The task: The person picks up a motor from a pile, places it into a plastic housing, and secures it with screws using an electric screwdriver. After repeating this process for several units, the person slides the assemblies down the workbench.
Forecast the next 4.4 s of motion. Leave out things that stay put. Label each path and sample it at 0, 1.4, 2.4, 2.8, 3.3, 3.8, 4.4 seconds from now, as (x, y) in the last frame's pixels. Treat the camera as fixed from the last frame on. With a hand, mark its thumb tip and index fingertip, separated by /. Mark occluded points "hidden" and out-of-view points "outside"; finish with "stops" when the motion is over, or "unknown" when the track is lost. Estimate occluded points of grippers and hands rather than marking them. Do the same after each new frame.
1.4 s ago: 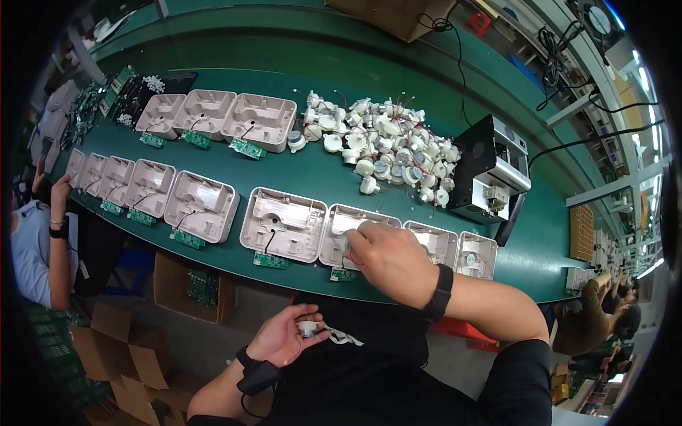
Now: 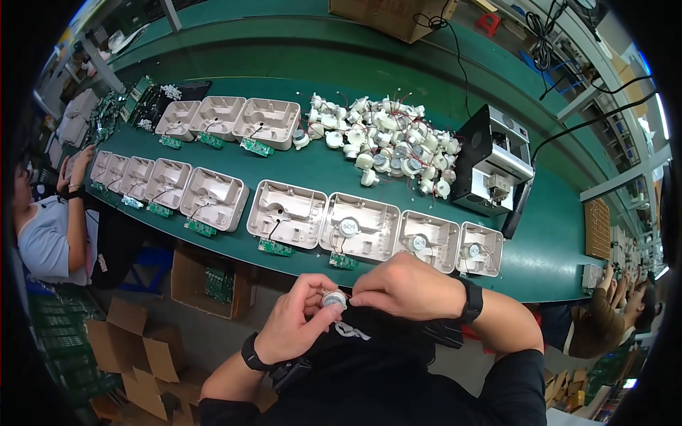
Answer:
black electric screwdriver: (516, 211) (516, 211) (516, 211) (516, 211) (506, 201) (550, 244) (580, 212)
small white motor with wires: (334, 301) (269, 235) (275, 221) (269, 212) (266, 214) (268, 211) (293, 209)
left hand: (338, 311)/(337, 283) (278, 248)/(276, 229) (275, 228)/(275, 209) (268, 226)/(271, 202) (264, 227)/(270, 203) (267, 224)/(269, 200) (288, 222)/(293, 204)
right hand: (359, 298)/(360, 291) (329, 313)/(321, 287) (275, 280)/(273, 257) (321, 277)/(330, 249) (513, 173)/(509, 180) (562, 225)/(565, 224) (593, 190)/(591, 188)

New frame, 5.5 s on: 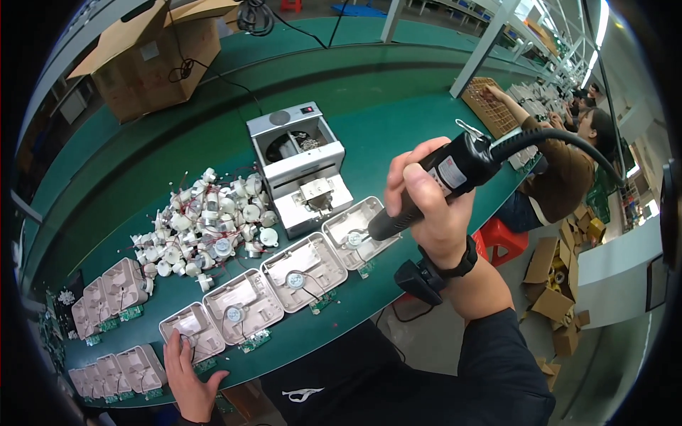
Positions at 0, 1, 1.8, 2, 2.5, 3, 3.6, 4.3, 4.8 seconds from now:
black electric screwdriver: (435, 185) (403, 189) (390, 189) (381, 190) (357, 131) (396, 199) (404, 162) (394, 213) (375, 217)
beige plastic housing: (192, 333) (192, 333) (192, 333) (192, 333) (192, 333) (192, 333) (192, 333) (204, 328) (214, 323)
left hand: (221, 380)/(185, 341) (233, 393)/(186, 342) stops
right hand: (409, 167)/(408, 160) (376, 183)/(383, 176) (363, 195)/(370, 186) (356, 201)/(363, 188) (325, 122)/(329, 117) (365, 200)/(369, 178) (370, 155)/(373, 139) (366, 216)/(368, 193) (342, 228)/(349, 205)

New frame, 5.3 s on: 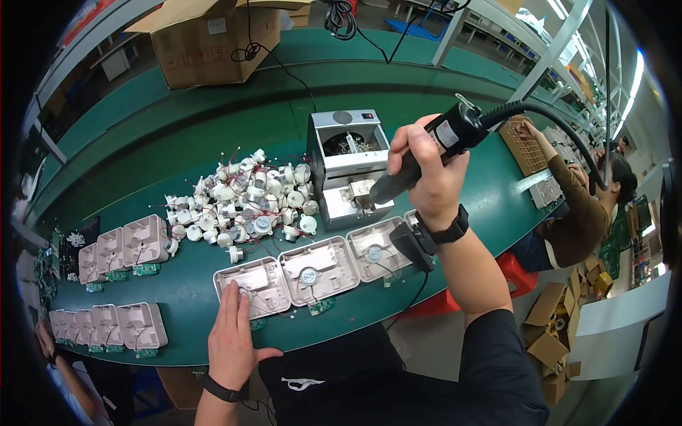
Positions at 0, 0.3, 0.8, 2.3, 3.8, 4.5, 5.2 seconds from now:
black electric screwdriver: (428, 152) (442, 211) (418, 227) (409, 224) (447, 177) (410, 250) (428, 163)
beige plastic housing: (416, 224) hidden hidden (464, 231) (484, 220) (487, 215) (495, 212)
beige plastic housing: (379, 248) (376, 246) (376, 246) hidden (429, 230) (457, 222) (467, 226)
beige plastic housing: (319, 269) (321, 266) (321, 266) (352, 261) (389, 252) (412, 250) (433, 247)
beige plastic housing: (252, 289) (255, 286) (256, 286) (287, 278) (328, 271) (348, 266) (362, 260)
left hand: (275, 357)/(245, 296) (276, 354)/(248, 294) (277, 355)/(249, 294) (306, 348)/(282, 290) (337, 336)/(322, 279) (352, 329)/(345, 273) (364, 321)/(359, 267)
right hand: (419, 134)/(418, 127) (425, 199)/(426, 183) (391, 226)/(402, 206) (389, 226)/(395, 205) (423, 159)/(427, 142) (375, 260)/(390, 232) (419, 141)/(422, 132)

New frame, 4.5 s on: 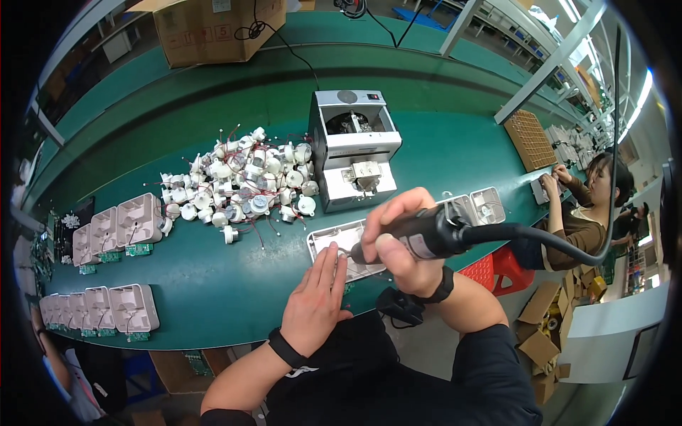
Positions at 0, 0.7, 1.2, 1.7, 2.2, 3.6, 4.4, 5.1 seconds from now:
black electric screwdriver: (413, 236) (437, 146) (408, 237) (386, 223) (240, 280) (249, 282) (263, 285) (333, 271)
beige plastic housing: (488, 207) (534, 207) stops
beige plastic housing: (459, 211) (518, 212) stops
beige plastic housing: (447, 225) (495, 212) stops
beige plastic housing: (345, 251) (360, 245) (352, 248) (348, 250) (376, 251) (430, 218) (457, 210) (463, 216)
left hand: (347, 317)/(342, 259) (359, 309)/(357, 252) (347, 279)/(321, 232) (344, 279)/(325, 232) (276, 331)/(270, 305) (294, 338)/(295, 311) (300, 342)/(303, 316) (326, 343)/(318, 314)
right hand: (376, 245)/(393, 217) (428, 122)/(431, 114) (376, 247)/(387, 213) (346, 237)/(361, 212) (301, 274)/(285, 245) (390, 235)/(405, 231) (425, 222)/(441, 213) (352, 292)/(357, 242)

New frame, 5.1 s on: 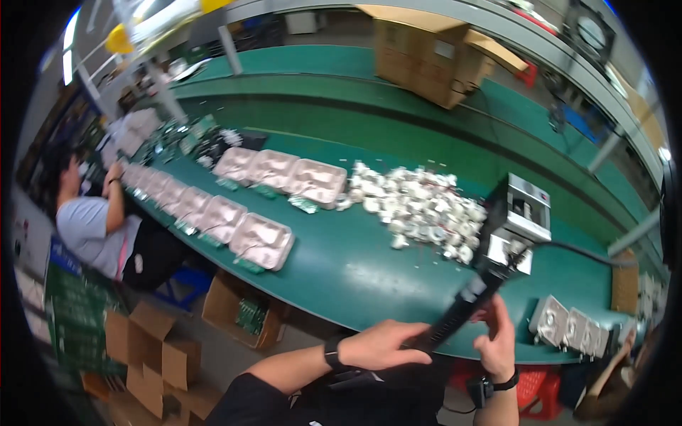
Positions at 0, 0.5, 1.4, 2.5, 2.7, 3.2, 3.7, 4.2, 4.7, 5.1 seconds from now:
black electric screwdriver: (460, 309) (458, 311) (484, 308) (535, 256) stops
beige plastic housing: (261, 241) (261, 241) (388, 294) (476, 307) stops
beige plastic housing: (222, 218) (222, 218) (328, 272) (423, 290) stops
beige plastic housing: (192, 204) (192, 204) (272, 256) (360, 280) stops
beige plastic housing: (170, 193) (170, 193) (230, 237) (307, 258) stops
small white motor with wires: hidden hidden hidden hidden hidden (448, 240) (476, 202) (441, 302) (472, 323) (469, 310)
small white motor with wires: hidden hidden hidden hidden hidden hidden (383, 183) (407, 321) (396, 343) (401, 348)
left hand: (425, 359)/(429, 336) (200, 213)/(189, 202) (246, 258)/(243, 247) (326, 292)/(324, 275) (332, 284)/(333, 263) (394, 250)/(386, 229) (386, 170)/(390, 179) (424, 300)/(434, 303) (420, 343)/(422, 338) (412, 356)/(418, 350)
right hand: (467, 330)/(486, 295) (468, 298)/(477, 279) (474, 304)/(497, 292) (542, 242)/(541, 242) (544, 245)/(559, 235) (453, 252)/(456, 249) (479, 212)/(483, 194) (439, 319)/(447, 292) (463, 338)/(476, 322) (474, 325)/(476, 314)

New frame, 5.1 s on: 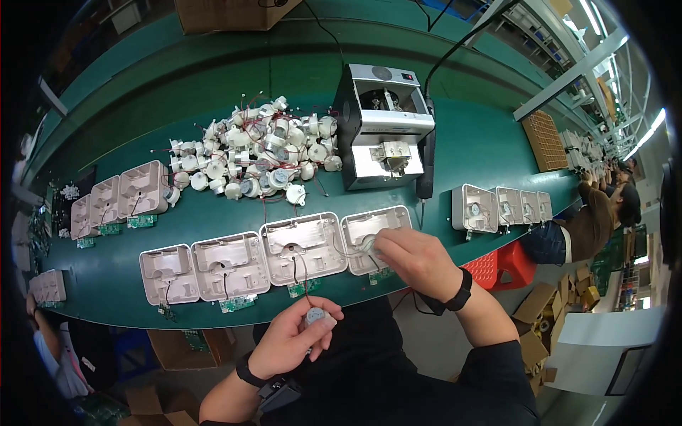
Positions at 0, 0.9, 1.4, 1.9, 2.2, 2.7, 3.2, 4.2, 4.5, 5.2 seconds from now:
small white motor with wires: (315, 317) (325, 318) (296, 263) (288, 248) (291, 250) (291, 250) (291, 250) (291, 250) (291, 250) hidden
small white motor with wires: hidden hidden hidden hidden hidden (292, 169) (341, 76) (262, 319) (247, 322) (222, 272)
small white motor with wires: hidden hidden hidden hidden hidden (217, 174) (152, 133) (240, 338) (231, 339) (212, 334)
left hand: (329, 325)/(335, 314) (332, 329)/(318, 298) (275, 304)/(258, 277) (239, 191)/(241, 183) (241, 189)/(243, 179) (217, 174)/(215, 159) (138, 111)/(159, 110) (267, 331)/(256, 299) (264, 328)/(241, 307) (214, 336)/(207, 311)
right hand: (388, 257)/(383, 245) (337, 324)/(322, 303) (306, 274)/(300, 257) (311, 258)/(301, 249) (297, 195)/(297, 178) (303, 166)/(310, 151) (355, 77)/(332, 77) (280, 326)/(246, 307) (274, 346)/(245, 315) (230, 281)/(230, 268)

